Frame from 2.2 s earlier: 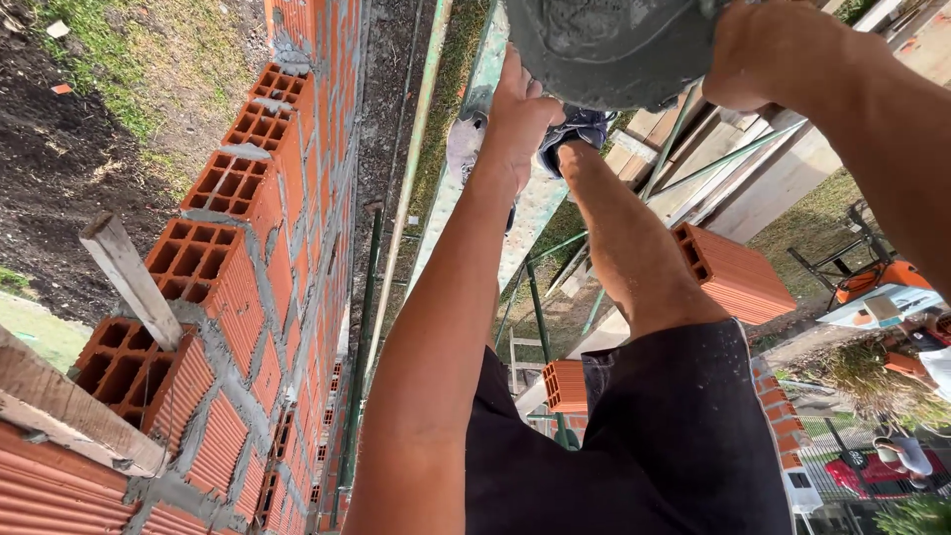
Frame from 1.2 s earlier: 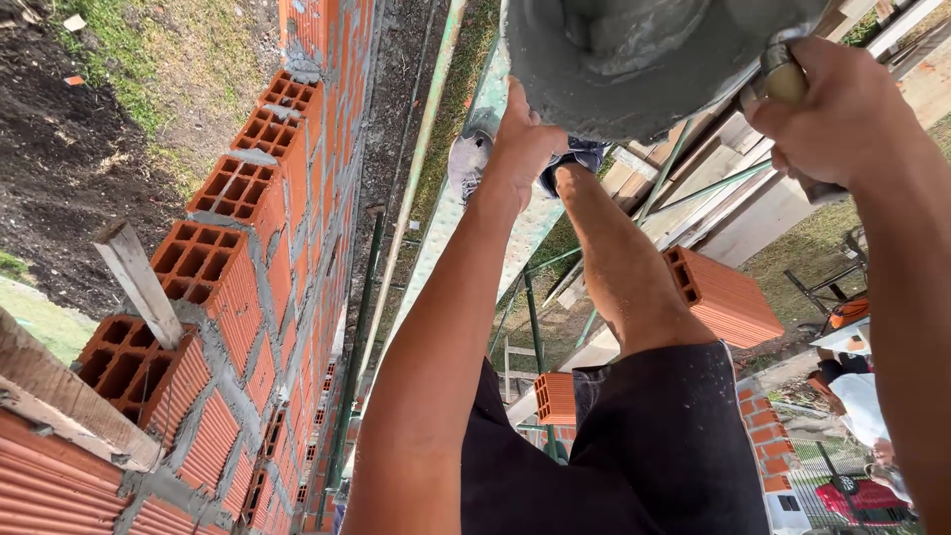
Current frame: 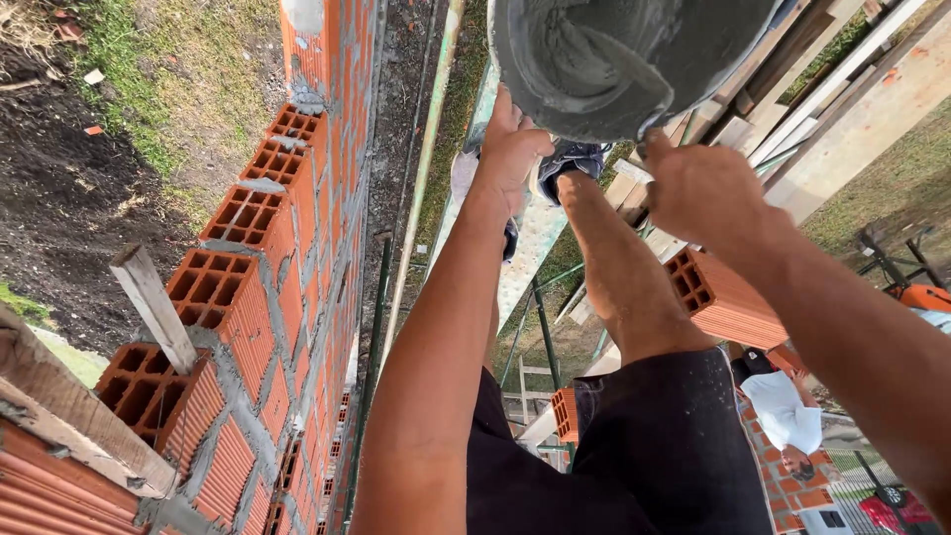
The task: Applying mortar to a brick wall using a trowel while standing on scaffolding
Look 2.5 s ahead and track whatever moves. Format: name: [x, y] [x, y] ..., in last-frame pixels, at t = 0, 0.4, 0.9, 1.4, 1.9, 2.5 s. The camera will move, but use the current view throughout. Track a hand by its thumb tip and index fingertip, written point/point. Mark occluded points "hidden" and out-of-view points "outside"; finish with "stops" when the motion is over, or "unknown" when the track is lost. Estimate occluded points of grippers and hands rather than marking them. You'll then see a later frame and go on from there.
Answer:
steel trowel with wooden handle: [624, 77] [649, 57] [566, 63] [583, 74] [773, 182] outside
left hand: [547, 146]/[499, 91] [546, 152]/[502, 91] [540, 157]/[500, 79] [498, 204]/[465, 115] [364, 439]/[348, 380] outside/[377, 508]
right hand: [673, 189]/[656, 140] [630, 118]/[652, 134] [553, 100]/[551, 118] [580, 153]/[572, 167] [726, 308]/[725, 322] outside

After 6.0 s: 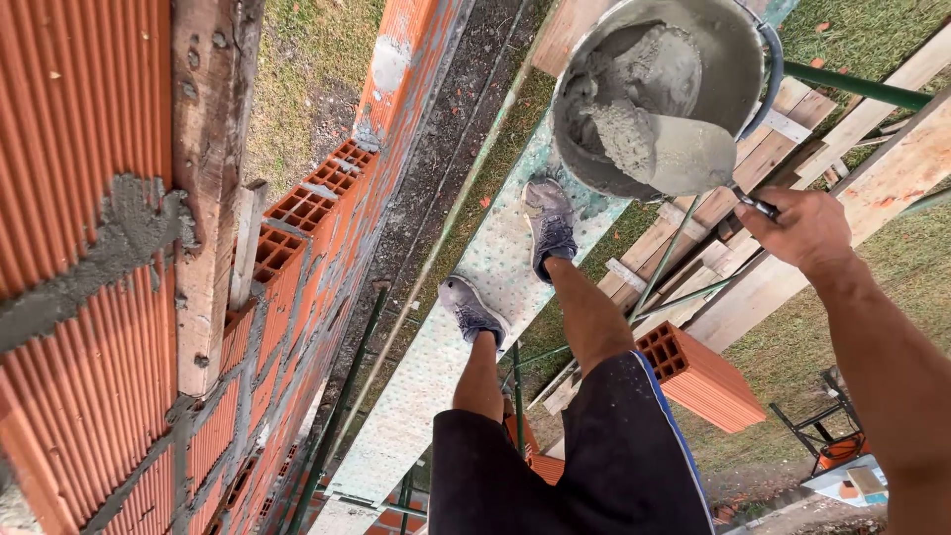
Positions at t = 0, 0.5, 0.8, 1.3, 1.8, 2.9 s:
steel trowel with wooden handle: [695, 160] [809, 195] outside hidden hidden hidden
right hand: [739, 209]/[756, 194] [890, 279]/[894, 254] outside unknown

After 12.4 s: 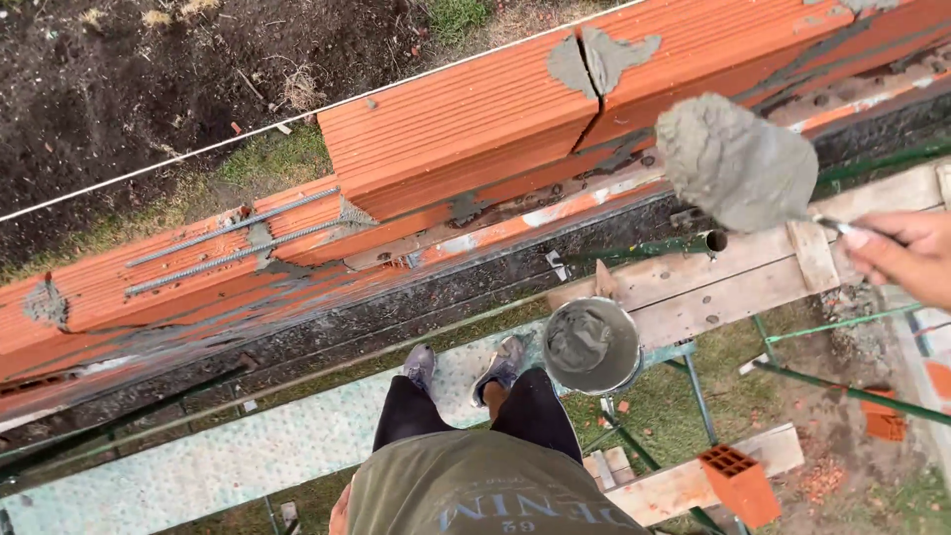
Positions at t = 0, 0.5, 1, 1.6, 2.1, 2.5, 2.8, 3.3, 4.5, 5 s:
steel trowel with wooden handle: [765, 181] outside [791, 43] [631, 103] [630, 93] [631, 103] [615, 109] [620, 105] [608, 121] [611, 101]
right hand: [847, 236]/[835, 244] [806, 43]/[825, 16] [780, 127]/[765, 138] [628, 182]/[656, 193] [625, 188]/[655, 205] [630, 196]/[653, 217] [610, 200]/[632, 221] [620, 190]/[630, 203] [606, 197]/[633, 209] [610, 192]/[636, 208]

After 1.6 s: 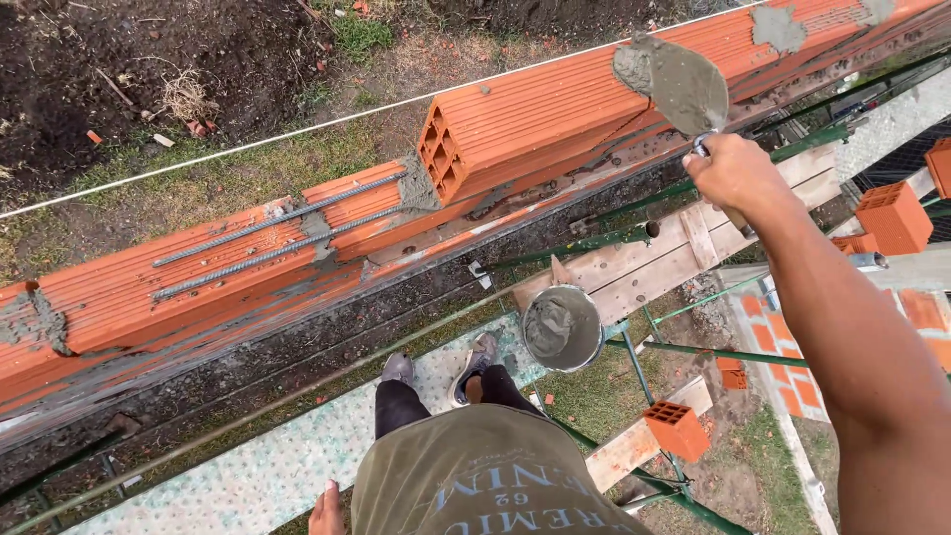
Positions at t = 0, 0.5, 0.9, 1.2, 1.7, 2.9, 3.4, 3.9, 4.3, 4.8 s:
left hand: [327, 478]/[334, 488] [324, 465]/[330, 474] [342, 454]/[347, 457] [353, 449]/[359, 459] [353, 455]/[358, 461] stops

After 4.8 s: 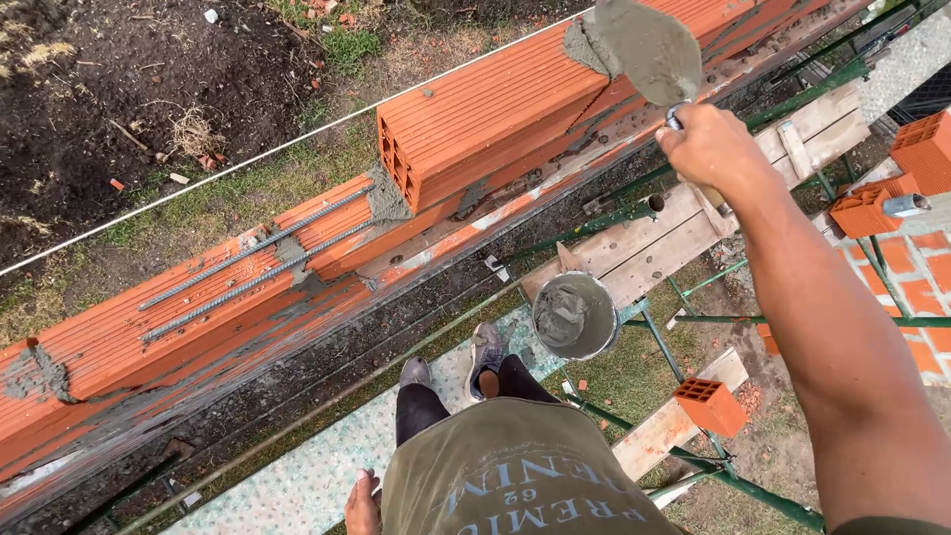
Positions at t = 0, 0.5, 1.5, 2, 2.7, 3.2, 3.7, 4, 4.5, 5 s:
steel trowel with wooden handle: [658, 65] [651, 67] [645, 73] [645, 71] [669, 65] [666, 64] [676, 56] [664, 58] [645, 69] [637, 70]
right hand: [669, 134]/[672, 146] [653, 137]/[672, 147] [652, 143]/[672, 149] [651, 139]/[668, 149] [666, 137]/[680, 155] [669, 134]/[682, 152] [677, 127]/[696, 136] [667, 136]/[688, 139] [652, 140]/[668, 148] [647, 140]/[665, 154]

